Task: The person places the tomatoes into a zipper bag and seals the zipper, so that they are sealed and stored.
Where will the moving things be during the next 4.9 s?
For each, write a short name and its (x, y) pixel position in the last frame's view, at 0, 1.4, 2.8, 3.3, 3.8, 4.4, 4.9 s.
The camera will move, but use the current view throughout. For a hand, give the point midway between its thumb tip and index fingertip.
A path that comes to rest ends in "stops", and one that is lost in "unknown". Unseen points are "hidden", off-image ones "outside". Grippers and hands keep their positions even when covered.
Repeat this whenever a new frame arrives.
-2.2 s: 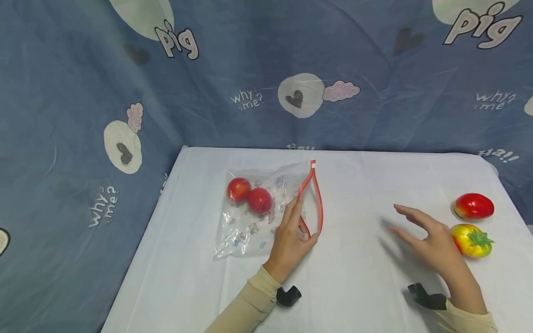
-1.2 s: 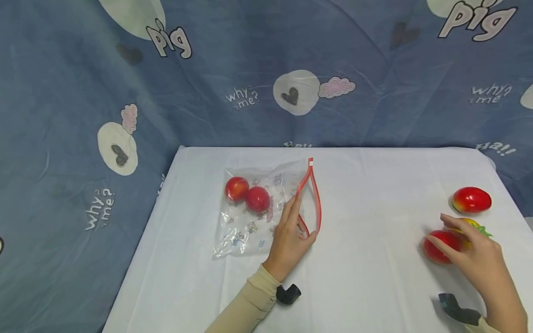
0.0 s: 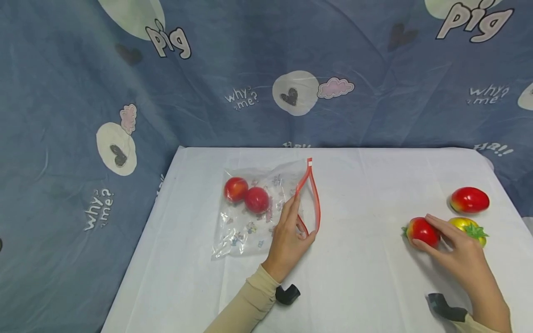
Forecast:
round red tomato: (422, 232) (418, 232) (364, 216) (349, 209) (333, 203) (313, 198) (307, 198)
right hand: (410, 227) (405, 227) (356, 217) (340, 209) (324, 204) (304, 199) (296, 199)

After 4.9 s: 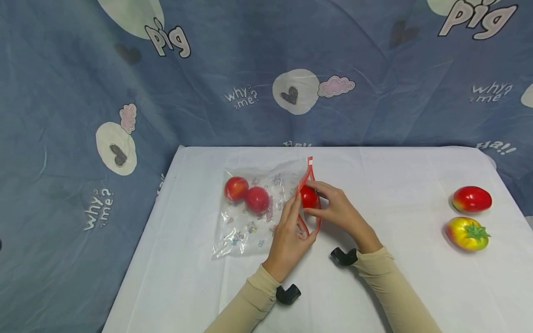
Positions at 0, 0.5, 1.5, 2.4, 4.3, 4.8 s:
round red tomato: (307, 197) (293, 194) (292, 195) (280, 199) hidden hidden

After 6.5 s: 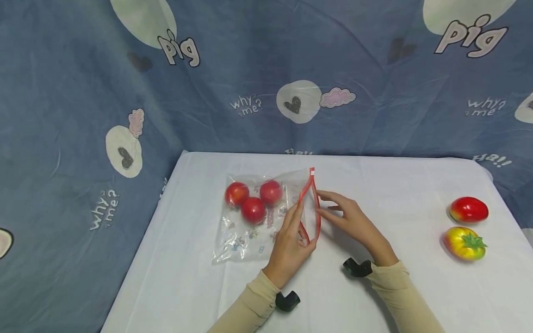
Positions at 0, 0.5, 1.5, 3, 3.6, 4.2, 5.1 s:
yellow tomato with green stem: (465, 243) (465, 243) (465, 243) (460, 242) (438, 237) (405, 226) (355, 209)
right hand: (309, 203) (331, 210) (404, 219) (450, 236) (426, 229) (393, 222) (345, 209)

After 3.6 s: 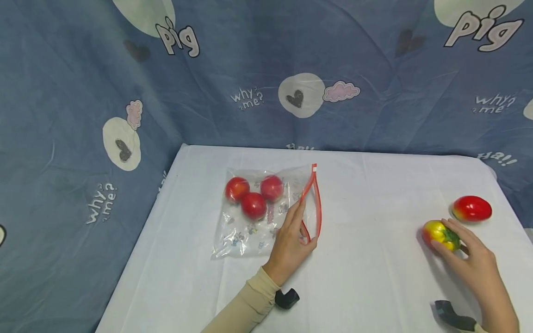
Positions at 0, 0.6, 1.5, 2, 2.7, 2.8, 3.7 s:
yellow tomato with green stem: (441, 236) (408, 225) (357, 207) (337, 202) (317, 200) (315, 200) (303, 208)
right hand: (428, 227) (395, 219) (346, 206) (326, 201) (304, 200) (303, 200) (293, 210)

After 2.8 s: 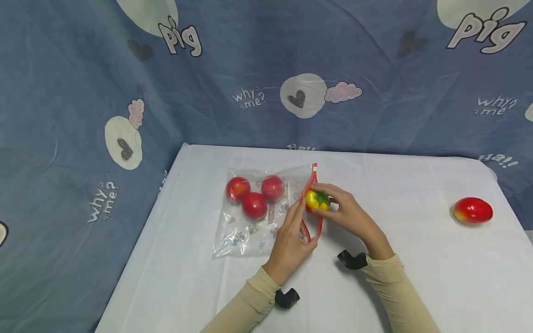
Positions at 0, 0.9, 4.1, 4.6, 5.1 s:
yellow tomato with green stem: (316, 201) (304, 208) (253, 232) stops
right hand: (304, 200) (294, 210) unknown

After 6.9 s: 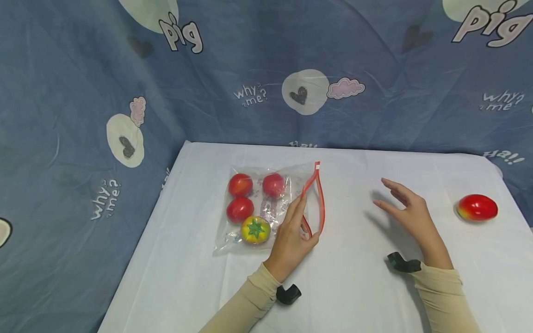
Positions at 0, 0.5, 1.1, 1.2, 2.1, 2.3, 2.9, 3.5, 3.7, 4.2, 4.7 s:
oblong red-yellow tomato: (477, 207) (477, 207) (477, 207) (477, 207) (481, 208) (481, 208) (463, 201) (421, 195) (409, 195) (387, 198) (368, 202)
right hand: (369, 191) (406, 190) (450, 190) (460, 191) (472, 202) (474, 203) (456, 197) (417, 194) (404, 196) (382, 199) (363, 204)

